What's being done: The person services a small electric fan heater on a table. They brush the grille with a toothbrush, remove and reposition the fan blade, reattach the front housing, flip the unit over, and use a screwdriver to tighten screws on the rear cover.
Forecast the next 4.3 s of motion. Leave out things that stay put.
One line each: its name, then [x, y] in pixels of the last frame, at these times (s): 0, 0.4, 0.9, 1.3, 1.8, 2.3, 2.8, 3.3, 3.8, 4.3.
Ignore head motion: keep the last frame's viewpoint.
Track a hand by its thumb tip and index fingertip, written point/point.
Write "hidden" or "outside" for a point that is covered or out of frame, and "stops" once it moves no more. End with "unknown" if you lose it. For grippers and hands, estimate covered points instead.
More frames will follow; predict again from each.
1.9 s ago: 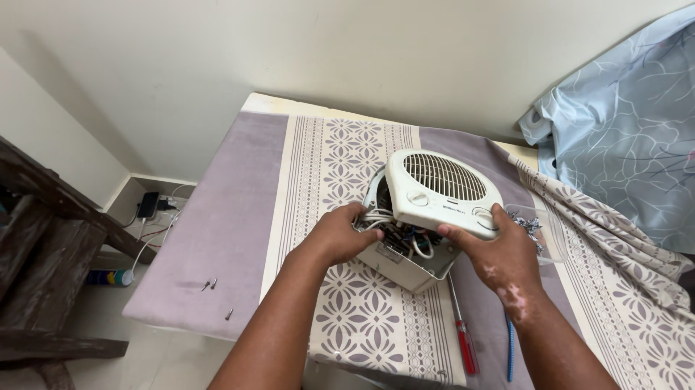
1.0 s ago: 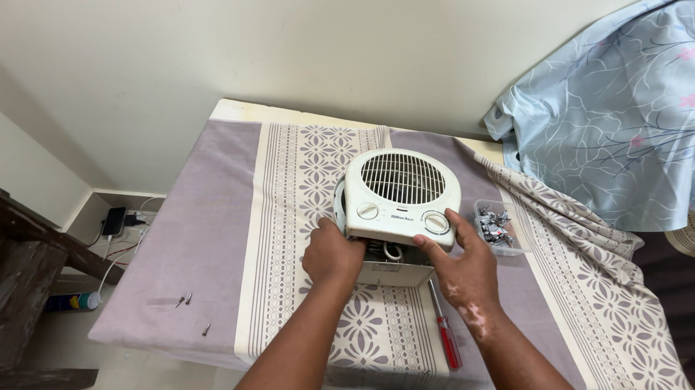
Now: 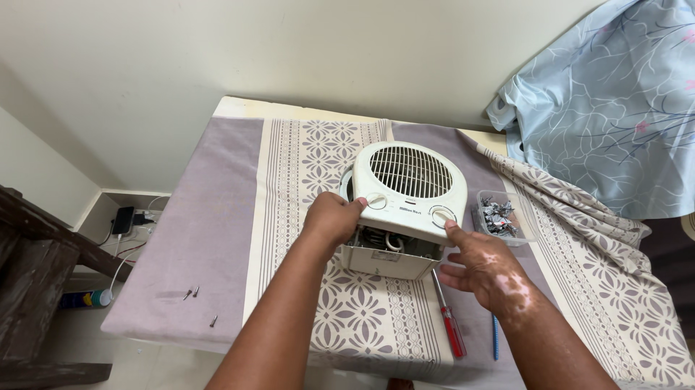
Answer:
white heater front housing with grille and knobs: [410, 186] [405, 183] [397, 181] [396, 190] [391, 194] [393, 196] [396, 197] [397, 203] [401, 199] [398, 196]
white fan heater body: [391, 253] [388, 255] [386, 259] [387, 261] [388, 261] [389, 263] [393, 263] [397, 264] stops
left hand: [365, 201]/[353, 218] [359, 200]/[343, 215] [350, 218]/[346, 235] [352, 219]/[343, 233] [348, 223]/[342, 237] [349, 227]/[347, 233] [352, 232]/[347, 237] [359, 232]/[354, 242] [365, 232]/[356, 239] [369, 234]/[332, 187]
right hand: [450, 226]/[455, 242] [443, 224]/[441, 244] [438, 229]/[438, 244] [440, 233]/[440, 249] [440, 235]/[446, 251] [439, 240]/[447, 257] [439, 242]/[448, 255] [440, 241]/[446, 237] [450, 239]/[451, 240] [446, 231]/[453, 219]

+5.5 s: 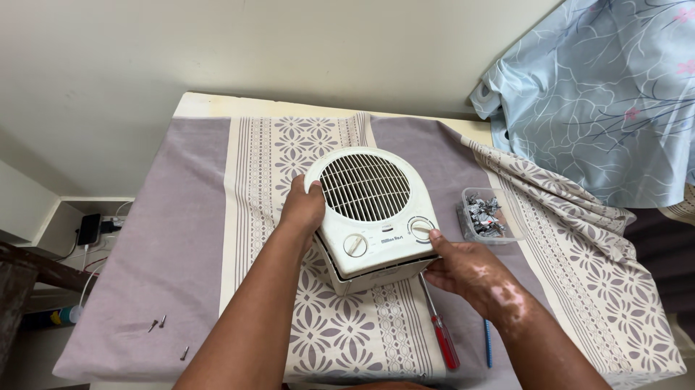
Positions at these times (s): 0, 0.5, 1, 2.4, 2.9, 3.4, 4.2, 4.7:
white heater front housing with grille and knobs: [371, 207] [369, 209] [370, 211] [372, 210] [366, 208] [367, 207] [368, 205] [357, 177]
white fan heater body: [380, 275] [379, 278] [380, 280] [383, 278] [383, 275] [384, 272] [388, 272] [365, 242]
left hand: [315, 182]/[301, 174] [316, 187]/[304, 179] [313, 193]/[299, 185] [319, 190]/[311, 212] [312, 192]/[316, 215] [313, 191]/[314, 216] [375, 276]/[339, 212] [355, 230]/[316, 174]
right hand: [435, 233]/[426, 259] [437, 237]/[427, 244] [438, 240]/[431, 248] [462, 240]/[443, 251] [437, 215]/[426, 254] [429, 222]/[425, 264] [425, 225]/[434, 228] [394, 231]/[421, 179]

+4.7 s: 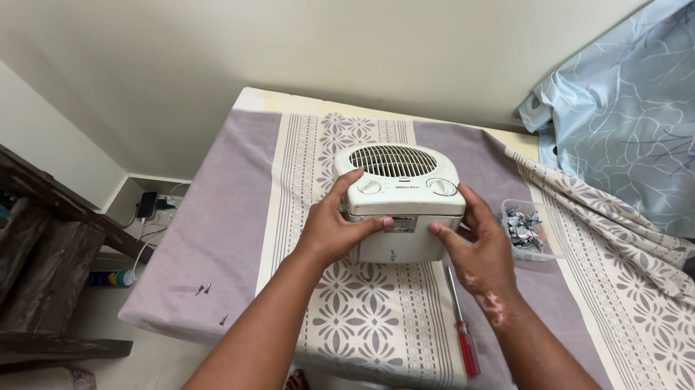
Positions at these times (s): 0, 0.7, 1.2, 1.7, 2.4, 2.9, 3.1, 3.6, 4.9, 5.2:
white heater front housing with grille and knobs: [399, 175] [394, 140] [397, 134] [392, 140] [398, 144] [393, 158] [393, 158] [399, 162] stops
white fan heater body: [400, 237] [389, 192] [392, 185] [386, 190] [395, 195] [388, 221] [389, 221] stops
left hand: [392, 224]/[360, 170] [383, 163]/[350, 130] [383, 150]/[353, 122] [377, 143]/[347, 126] [393, 150]/[359, 130] [365, 156]/[334, 178] [360, 160]/[327, 157] [358, 159]/[340, 157] [360, 161]/[348, 156] [354, 159]/[350, 165]
right hand: [429, 230]/[461, 184] [425, 172]/[441, 146] [419, 170]/[445, 130] [415, 175]/[433, 141] [449, 148]/[444, 152] [436, 174]/[439, 180] [435, 173]/[452, 170] [443, 181]/[449, 174] [451, 186]/[449, 183] [447, 183]/[449, 181]

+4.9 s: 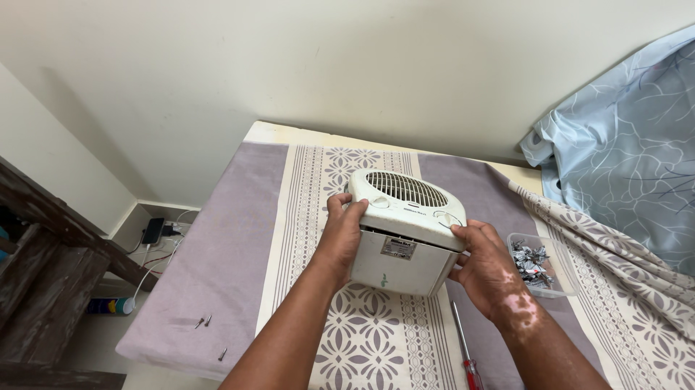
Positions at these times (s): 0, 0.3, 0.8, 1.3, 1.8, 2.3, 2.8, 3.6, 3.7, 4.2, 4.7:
white fan heater body: [400, 263] [398, 262] [394, 270] [392, 267] [395, 264] [406, 249] [406, 246] stops
left hand: [364, 200]/[353, 194] [358, 198]/[355, 204] [352, 192]/[352, 207] [358, 200]/[366, 206] [356, 201]/[346, 184] [366, 181]/[374, 182] [410, 224]/[368, 171] [412, 233]/[360, 164] [411, 231]/[365, 166] [413, 202]/[367, 168] [380, 172]/[370, 174]
right hand: [457, 227]/[455, 222] [453, 224]/[455, 221] [445, 230]/[451, 222] [445, 230]/[452, 221] [447, 225]/[453, 219] [443, 221]/[456, 195] [429, 231]/[454, 195] [437, 224]/[455, 196] [438, 222]/[454, 194] [442, 217]/[455, 189] [439, 223]/[453, 196]

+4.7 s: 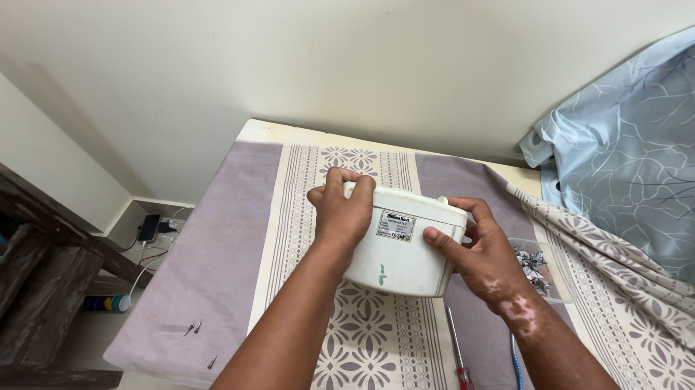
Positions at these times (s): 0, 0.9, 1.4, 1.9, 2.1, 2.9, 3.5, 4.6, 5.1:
white heater front housing with grille and knobs: [409, 202] [395, 221] [381, 249] [383, 260] [383, 257] [386, 254] stops
white fan heater body: [399, 250] [391, 284] [384, 328] [387, 337] [384, 334] [388, 331] [387, 330] stops
left hand: [369, 179]/[359, 180] [344, 202]/[356, 223] [331, 251]/[334, 275] [336, 263]/[328, 281] [336, 263]/[328, 282] [323, 247]/[349, 275] [333, 249]/[343, 286] [333, 259]/[321, 272] [335, 261]/[323, 274]
right hand: [428, 232]/[444, 203] [424, 267]/[438, 229] [412, 323]/[426, 276] [447, 268]/[439, 284] [423, 259]/[422, 281] [426, 259]/[425, 286] stops

